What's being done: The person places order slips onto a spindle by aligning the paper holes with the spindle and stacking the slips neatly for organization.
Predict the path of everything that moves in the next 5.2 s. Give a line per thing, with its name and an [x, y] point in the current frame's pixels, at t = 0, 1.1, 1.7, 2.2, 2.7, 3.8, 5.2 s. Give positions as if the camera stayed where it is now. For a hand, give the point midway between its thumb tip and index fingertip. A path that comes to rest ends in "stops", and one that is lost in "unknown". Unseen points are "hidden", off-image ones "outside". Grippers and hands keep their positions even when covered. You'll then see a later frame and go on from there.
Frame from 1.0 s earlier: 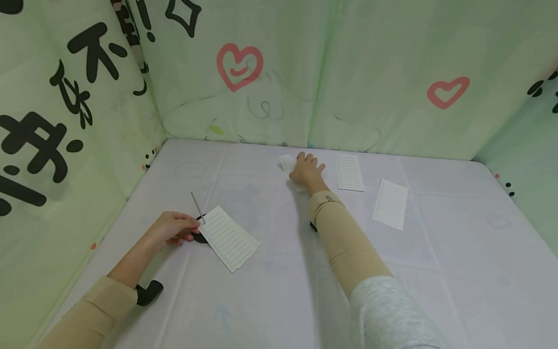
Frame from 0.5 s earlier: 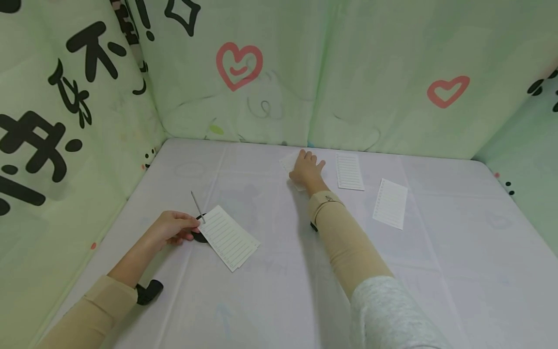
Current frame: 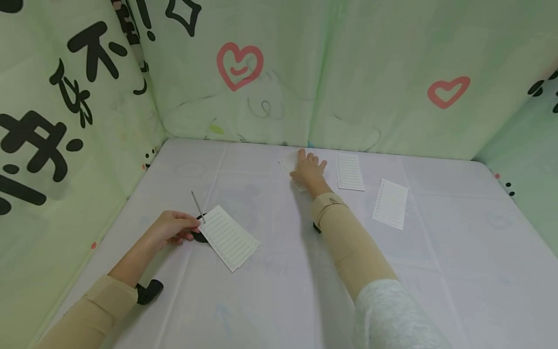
white lined order slip: [292, 169] [294, 170] [279, 185] [262, 212] [257, 225] [222, 210] [218, 211]
left hand: [210, 223] [210, 223] [191, 192] [230, 200] [234, 204] [200, 188] [201, 188]
right hand: [303, 163] [310, 161] [291, 170] [272, 194] [264, 205] [253, 222] [250, 223]

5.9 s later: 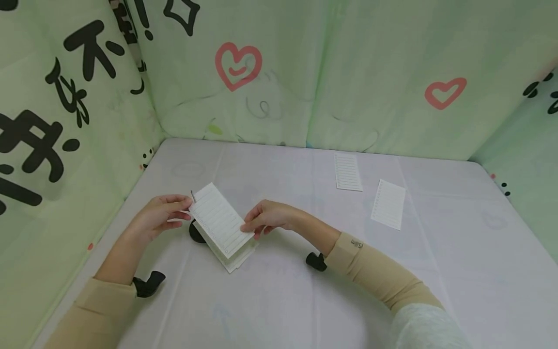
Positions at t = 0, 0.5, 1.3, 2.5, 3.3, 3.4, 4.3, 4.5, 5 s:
white lined order slip: [221, 220] [225, 232] [225, 238] stops
left hand: [203, 201] [209, 215] [209, 224] stops
right hand: [252, 231] [257, 241] [257, 245] [279, 219] [385, 183] [392, 184] [405, 191] stops

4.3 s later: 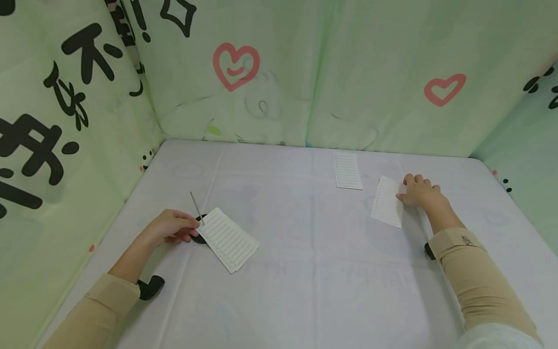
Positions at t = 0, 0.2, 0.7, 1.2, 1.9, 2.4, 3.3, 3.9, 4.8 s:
white lined order slip: [389, 202] [389, 202] [389, 201] [375, 196] [334, 191] [296, 204] [271, 237] [267, 238] [223, 204]
left hand: [210, 224] [209, 225] [210, 225] [210, 224] [200, 213] [209, 192] [253, 206] [248, 212] [202, 185]
right hand: [405, 189] [406, 188] [405, 188] [393, 183] [350, 174] [310, 183] [279, 210] [274, 210] [260, 213]

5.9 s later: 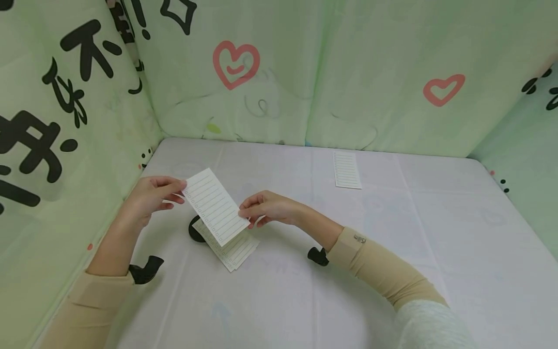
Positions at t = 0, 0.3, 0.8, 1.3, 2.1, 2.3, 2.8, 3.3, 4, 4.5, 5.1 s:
white lined order slip: [215, 207] [215, 208] [216, 210] [216, 209] [218, 211] [220, 218] [225, 230] [225, 235] stops
left hand: [197, 184] [196, 186] [197, 188] [197, 188] [201, 191] [203, 200] [208, 216] [209, 222] stops
right hand: [248, 216] [248, 216] [249, 218] [248, 218] [249, 219] [252, 224] [256, 233] [257, 238] [258, 240] [258, 236] [314, 175]

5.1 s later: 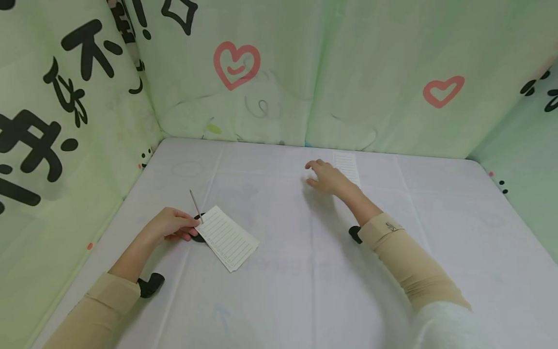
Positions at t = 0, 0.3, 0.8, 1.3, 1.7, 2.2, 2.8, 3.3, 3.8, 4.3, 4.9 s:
white lined order slip: [349, 167] [349, 167] [349, 167] [346, 168] [347, 171] [346, 170] [346, 171] [345, 173] [341, 173] [327, 172] [307, 179]
right hand: [314, 175] [339, 161] [356, 162] [357, 165] [359, 165] [358, 166] [356, 163] [357, 164] [357, 167] [344, 168] [322, 172]

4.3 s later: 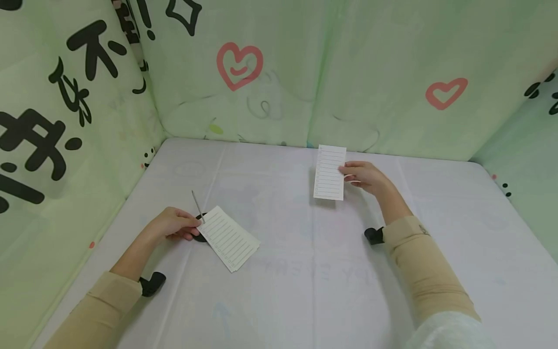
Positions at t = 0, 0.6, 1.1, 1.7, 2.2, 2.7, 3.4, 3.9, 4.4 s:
white lined order slip: [330, 173] [309, 179] [288, 195] [271, 226] [268, 237] [254, 224] [221, 208] stops
left hand: [211, 224] [199, 209] [201, 182] [245, 204] [246, 217] [232, 207] [200, 187] stops
right hand: [346, 169] [324, 173] [303, 185] [284, 213] [278, 223] [276, 224] [256, 225] stops

